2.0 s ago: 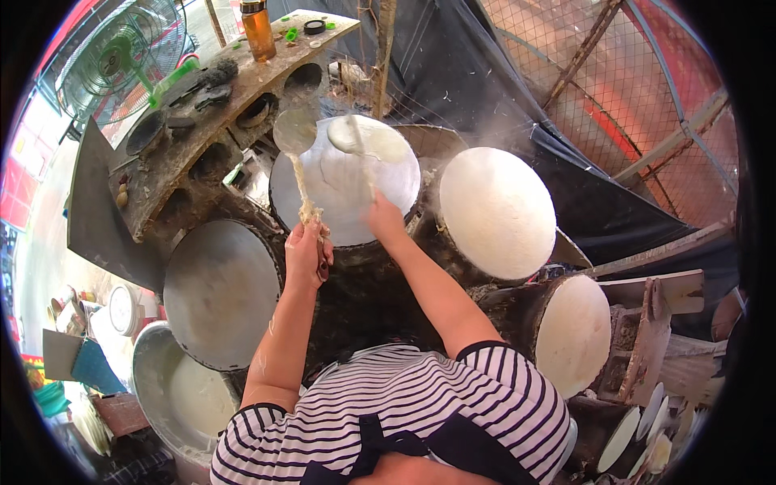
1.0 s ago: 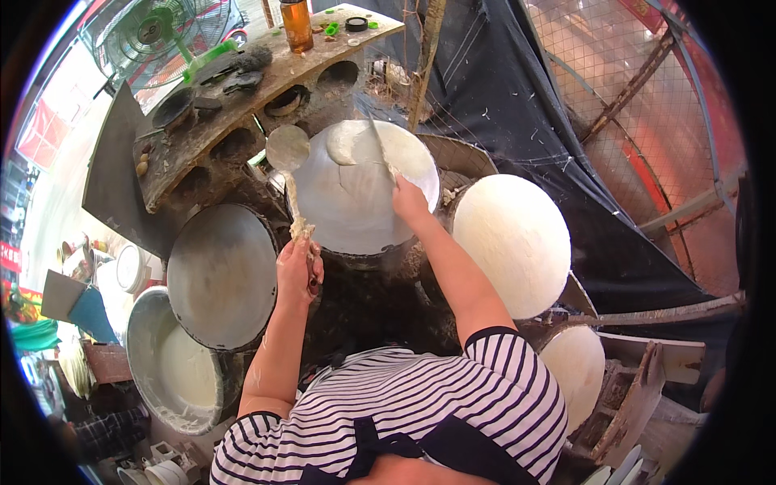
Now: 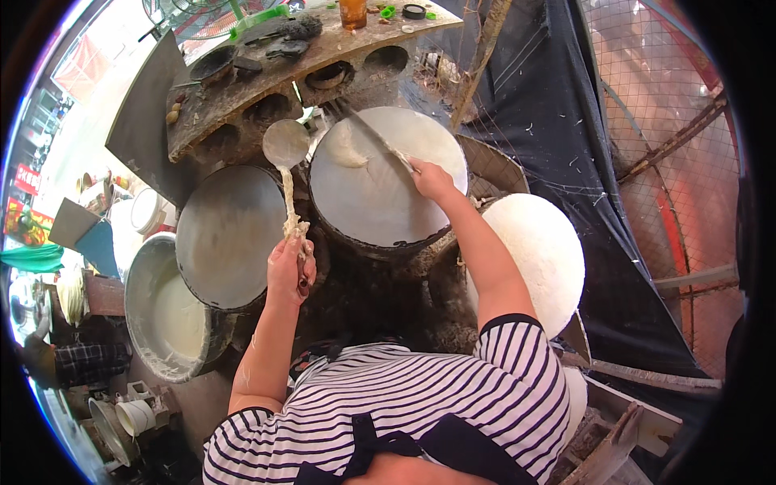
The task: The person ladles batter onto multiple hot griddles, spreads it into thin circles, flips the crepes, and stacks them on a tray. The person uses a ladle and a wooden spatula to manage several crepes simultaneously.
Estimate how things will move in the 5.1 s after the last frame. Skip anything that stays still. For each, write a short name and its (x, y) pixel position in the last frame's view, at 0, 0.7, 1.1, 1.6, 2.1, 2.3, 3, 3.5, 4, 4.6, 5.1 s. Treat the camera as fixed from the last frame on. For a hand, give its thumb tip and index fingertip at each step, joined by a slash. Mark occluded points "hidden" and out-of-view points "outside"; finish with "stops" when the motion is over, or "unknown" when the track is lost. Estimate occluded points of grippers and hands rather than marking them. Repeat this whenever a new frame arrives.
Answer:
batter-coated metal ladle: (289, 196) (264, 211) (262, 220) (254, 214) (258, 225) (268, 224) (294, 234) (310, 229) (309, 224) (295, 208) (299, 200)
long flat wooden spatula: (386, 145) (392, 166) (389, 188) (318, 213) (333, 241) (357, 248) (365, 258) (410, 251) (427, 233) (442, 199) (453, 197)
left hand: (295, 235)/(304, 243) (270, 252)/(281, 261) (266, 264)/(278, 272) (248, 255)/(257, 266) (254, 263)/(260, 267) (261, 265)/(268, 269) (288, 273)/(297, 274) (302, 268)/(310, 270) (302, 264)/(310, 266) (283, 246)/(292, 248) (287, 237)/(296, 239)
right hand: (416, 175)/(409, 163) (437, 177)/(423, 171) (446, 191)/(438, 183) (318, 245)/(312, 250) (330, 261)/(322, 268) (350, 275)/(337, 281) (367, 280)/(361, 294) (409, 276)/(402, 294) (428, 264)/(422, 282) (439, 264)/(450, 240) (440, 239)/(455, 217)

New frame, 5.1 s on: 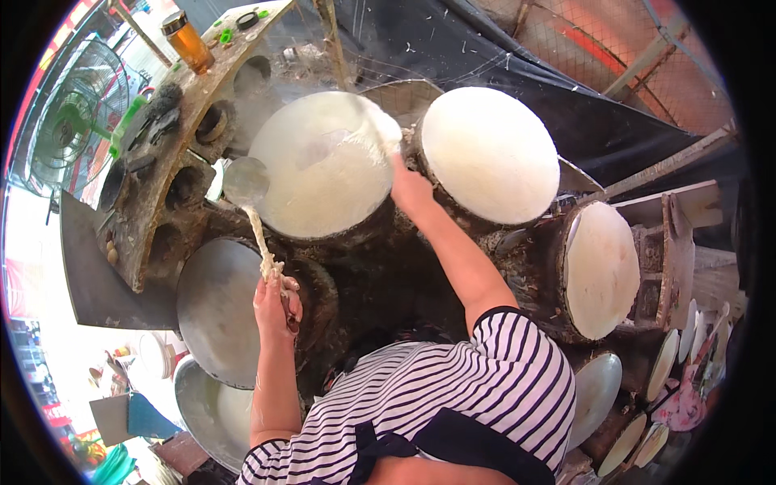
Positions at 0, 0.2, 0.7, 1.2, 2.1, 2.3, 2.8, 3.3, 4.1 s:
batter-coated metal ladle: (259, 236) (267, 226) (275, 224) (272, 230) (271, 195) (278, 197) (252, 238) (124, 367) (223, 434)
long flat wooden spatula: (386, 139) (394, 141) (388, 146) (376, 168) (370, 170) (356, 224) (345, 199) (371, 185) (233, 447)
left hand: (273, 274)/(282, 271) (279, 263)/(287, 261) (287, 263)/(296, 261) (287, 267)/(295, 263) (293, 231)/(279, 226) (297, 234)/(282, 225) (234, 266)/(237, 277) (136, 400)/(143, 413) (237, 457)/(230, 447)
right hand: (402, 181)/(400, 155) (408, 188)/(408, 163) (410, 181)/(402, 157) (394, 213)/(393, 189) (390, 220)/(389, 198) (368, 266)/(370, 244) (368, 246)/(368, 225) (401, 219)/(396, 199) (270, 451)/(263, 437)

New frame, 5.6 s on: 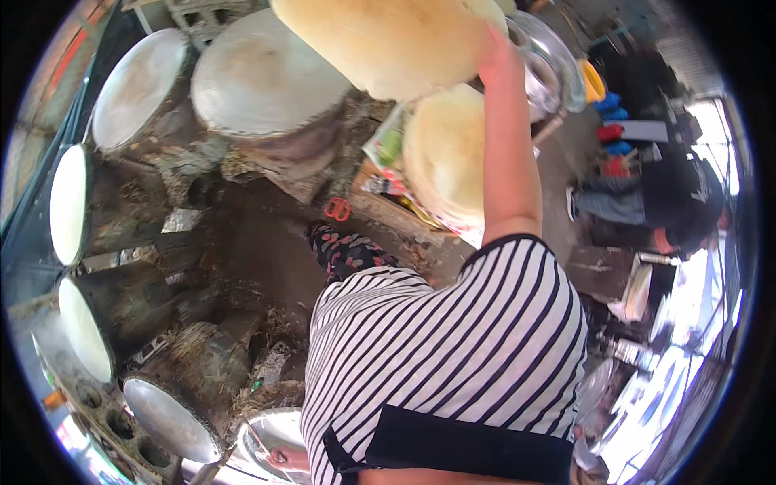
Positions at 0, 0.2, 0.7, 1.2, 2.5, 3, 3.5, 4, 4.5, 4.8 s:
batter-coated metal ladle: (259, 441) (253, 438) (269, 436) (318, 440) (288, 450) outside (283, 482) (152, 450) (146, 414) (149, 418)
long flat wooden spatula: (281, 474) (279, 471) (302, 449) (324, 426) (256, 441) outside (212, 469) (130, 375) (135, 372) (139, 381)
large golden cooked crepe: (390, 34) (481, 117) (463, 157) hidden hidden hidden hidden hidden hidden hidden
left hand: (269, 439)/(260, 440) (268, 439)/(258, 439) (282, 433)/(273, 434) (321, 435)/(320, 433) (294, 445)/(294, 444) outside (295, 478)/(296, 478) (165, 449)/(166, 446) (164, 406)/(162, 417) (169, 411)/(166, 423)
right hand: (488, 28)/(479, 24) (527, 161)/(523, 159) (514, 204)/(515, 214) (274, 336)/(276, 332) (239, 428)/(238, 426) (203, 470)/(210, 480) (199, 436)/(201, 435) (143, 350)/(145, 352) (149, 357)/(150, 359) (151, 368)/(152, 369)

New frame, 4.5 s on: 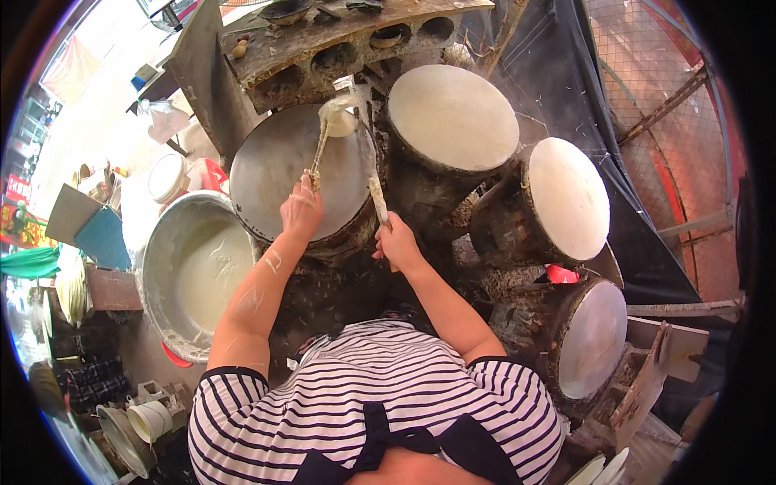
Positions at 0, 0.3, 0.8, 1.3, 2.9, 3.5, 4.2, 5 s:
batter-coated metal ladle: (320, 148) (314, 147) (274, 143) (226, 153) (213, 291) (220, 311) (223, 337) (221, 337)
long flat wooden spatula: (375, 182) (363, 182) (343, 160) (347, 157) (307, 156) (308, 152) (303, 171) (318, 188)
left hand: (318, 192)/(306, 172) (309, 191)/(297, 170) (285, 191)/(267, 175) (257, 192)/(243, 182) (222, 302)/(231, 300) (230, 317)/(237, 316) (233, 343)/(242, 340) (229, 346)/(238, 345)
right hand: (382, 230)/(377, 221) (369, 223)/(366, 214) (362, 207)/(360, 192) (358, 193)/(358, 179) (335, 175)/(327, 164) (335, 159)/(324, 153) (351, 155)/(337, 155) (370, 215)/(371, 211)

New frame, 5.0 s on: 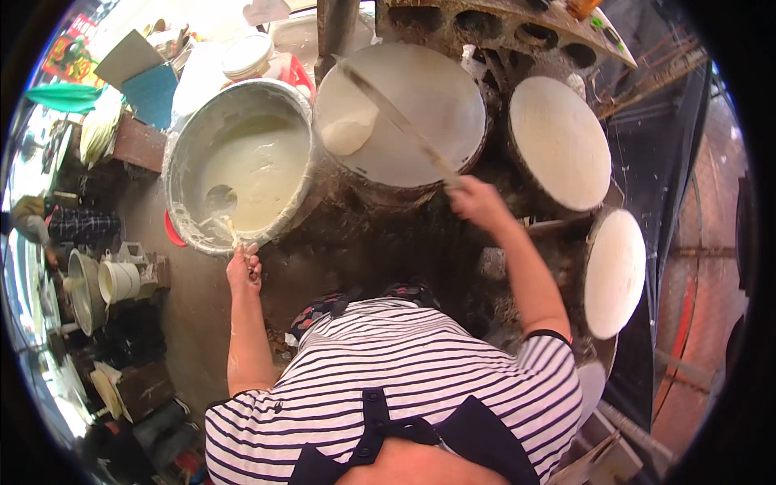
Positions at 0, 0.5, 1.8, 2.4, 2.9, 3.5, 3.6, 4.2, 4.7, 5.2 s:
batter-coated metal ladle: (234, 233) (226, 217) (240, 211) (248, 220) (249, 231) (240, 238) (242, 233) (240, 216) (233, 197) (274, 160)
long flat wooden spatula: (415, 136) (345, 191) (423, 194) (401, 201) (451, 170) (460, 167) (479, 111) (464, 135) (486, 146) (434, 142)
left hand: (238, 245)/(247, 248) (230, 230)/(236, 238) (244, 220)/(250, 227) (250, 225)/(257, 232) (250, 235)/(258, 242) (243, 245)/(251, 250) (242, 241)/(249, 246) (240, 230)/(247, 237) (235, 225)/(240, 230) (270, 202)/(275, 210)
right hand: (452, 189)/(453, 186) (335, 219)/(324, 227) (418, 226)/(402, 243) (419, 231)/(417, 243) (457, 205)/(457, 203) (483, 193)/(482, 195) (489, 153)/(489, 150) (468, 183)/(473, 159) (473, 192)/(486, 171) (445, 187)/(449, 161)

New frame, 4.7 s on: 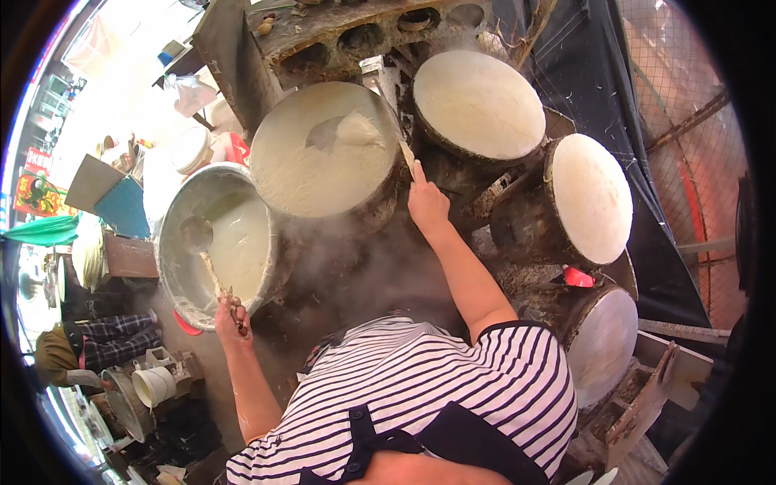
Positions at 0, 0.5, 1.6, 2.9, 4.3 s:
batter-coated metal ladle: (213, 274) (228, 232) (256, 206) (217, 290) (191, 293)
long flat wooden spatula: (403, 143) (357, 162) (340, 184) (256, 245) (223, 236)
left hand: (224, 296)/(229, 299) (238, 267)/(245, 272) (232, 226)/(229, 235) (228, 300)/(230, 303) (188, 308)/(190, 317)
right hand: (410, 188)/(414, 164) (383, 195)/(377, 171) (347, 228)/(351, 208) (276, 244)/(276, 240) (279, 264)/(267, 253)

